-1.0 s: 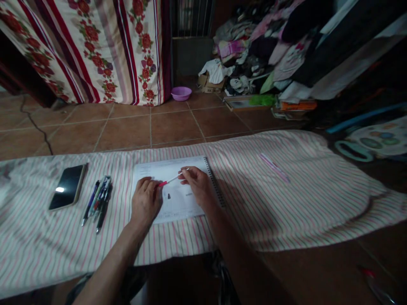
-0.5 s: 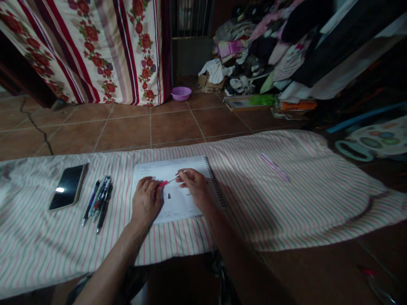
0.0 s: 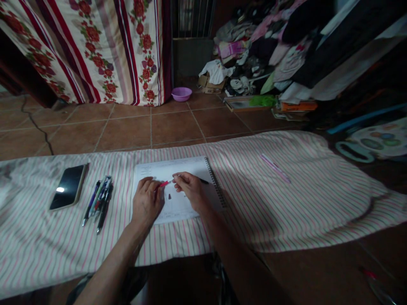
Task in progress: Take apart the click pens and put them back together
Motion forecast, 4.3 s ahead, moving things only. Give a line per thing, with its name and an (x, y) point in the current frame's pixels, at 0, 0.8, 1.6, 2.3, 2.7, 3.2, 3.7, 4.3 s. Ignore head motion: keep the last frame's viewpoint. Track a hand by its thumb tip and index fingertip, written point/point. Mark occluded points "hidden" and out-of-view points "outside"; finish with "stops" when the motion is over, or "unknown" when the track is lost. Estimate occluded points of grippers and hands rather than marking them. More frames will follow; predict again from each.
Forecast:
pink pen barrel: (163, 184) (162, 184) (159, 184) (159, 185) (159, 185) (158, 185) (156, 186) (155, 188)
left hand: (161, 188)/(163, 185) (160, 187)/(161, 184) (159, 187)/(160, 185) (158, 187)/(160, 185) (159, 188)/(160, 186) (156, 187)/(157, 185) (157, 190)/(160, 186) (186, 207)/(190, 200)
right hand: (175, 177)/(173, 177) (177, 176)/(173, 176) (182, 177)/(174, 173) (178, 177)/(175, 176) (178, 177)/(174, 177) (181, 176)/(178, 171) (199, 173)/(188, 170) (206, 172)/(191, 170)

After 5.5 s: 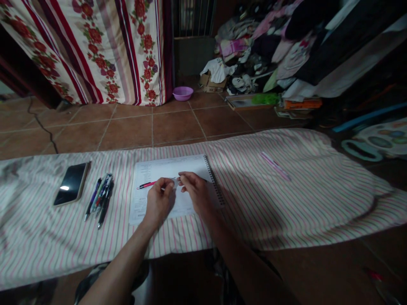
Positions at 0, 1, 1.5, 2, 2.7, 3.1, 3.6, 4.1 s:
pink pen barrel: (148, 185) (148, 185) (148, 185) (160, 180) stops
left hand: (171, 183)/(173, 186) (163, 178)/(165, 178) (160, 180)/(161, 179) (162, 181)/(163, 177) (161, 182)/(160, 178) (162, 181)/(163, 179) (162, 180)/(162, 179) (162, 181)/(165, 179)

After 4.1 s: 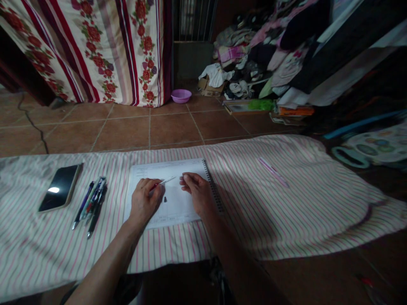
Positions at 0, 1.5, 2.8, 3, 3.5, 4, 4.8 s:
right hand: (184, 175)/(183, 175) (179, 177)/(179, 177) (175, 179)/(176, 177) (174, 180)/(174, 177) (173, 180)/(171, 180) stops

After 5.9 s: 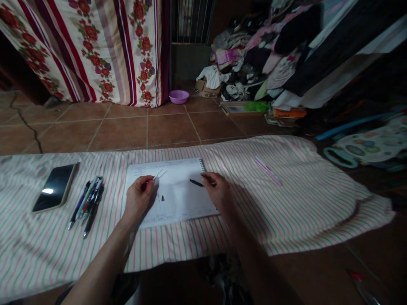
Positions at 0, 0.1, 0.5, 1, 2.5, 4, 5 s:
pink pen barrel: (148, 182) (147, 183) (148, 183) (148, 184) (151, 185) (149, 187) (157, 189)
white ink refill: (160, 175) (160, 175) (161, 175) (162, 177) (163, 178) (164, 178) (169, 181)
black pen grip section: (196, 183) (196, 183) (194, 181) (183, 176) (181, 176) (182, 173) (180, 172)
left hand: (153, 181)/(154, 180) (153, 181)/(154, 180) (153, 182)/(154, 180) (154, 182)/(155, 180) (155, 183)/(157, 181) (156, 184)/(158, 183) (161, 187)/(163, 186)
right hand: (204, 178)/(201, 174) (202, 180)/(199, 176) (197, 183)/(196, 182) (187, 179)/(185, 176) (181, 176)/(179, 167) (182, 174)/(183, 166) (181, 173)/(183, 168)

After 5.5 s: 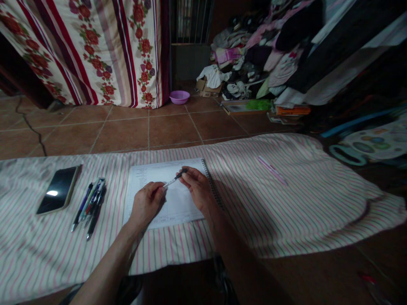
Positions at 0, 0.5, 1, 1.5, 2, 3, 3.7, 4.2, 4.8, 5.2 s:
black pen grip section: (180, 174) (179, 174) (181, 174) (182, 175) (182, 175) (180, 176) (179, 176) (178, 177) (175, 178) (171, 181)
right hand: (183, 175)/(184, 169) (181, 175)/(182, 169) (183, 174)/(183, 167) (184, 173)/(185, 169) (184, 172)/(187, 172) (181, 174)/(184, 172) (180, 175)/(183, 172) (180, 176)/(183, 173) (178, 177)/(181, 173) (173, 180)/(176, 176)

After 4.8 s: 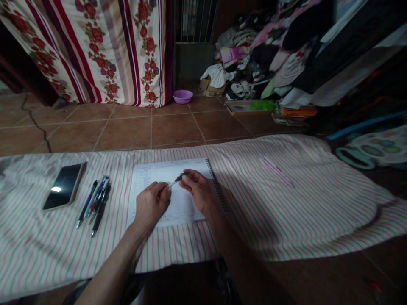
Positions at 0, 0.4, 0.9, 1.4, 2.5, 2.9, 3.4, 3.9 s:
right hand: (182, 176)/(185, 173) (177, 179)/(180, 176) (177, 180)/(179, 175) (177, 180)/(178, 177) (175, 181)/(177, 179) (176, 181)/(177, 179) (175, 182)/(176, 179) (175, 187)/(175, 185)

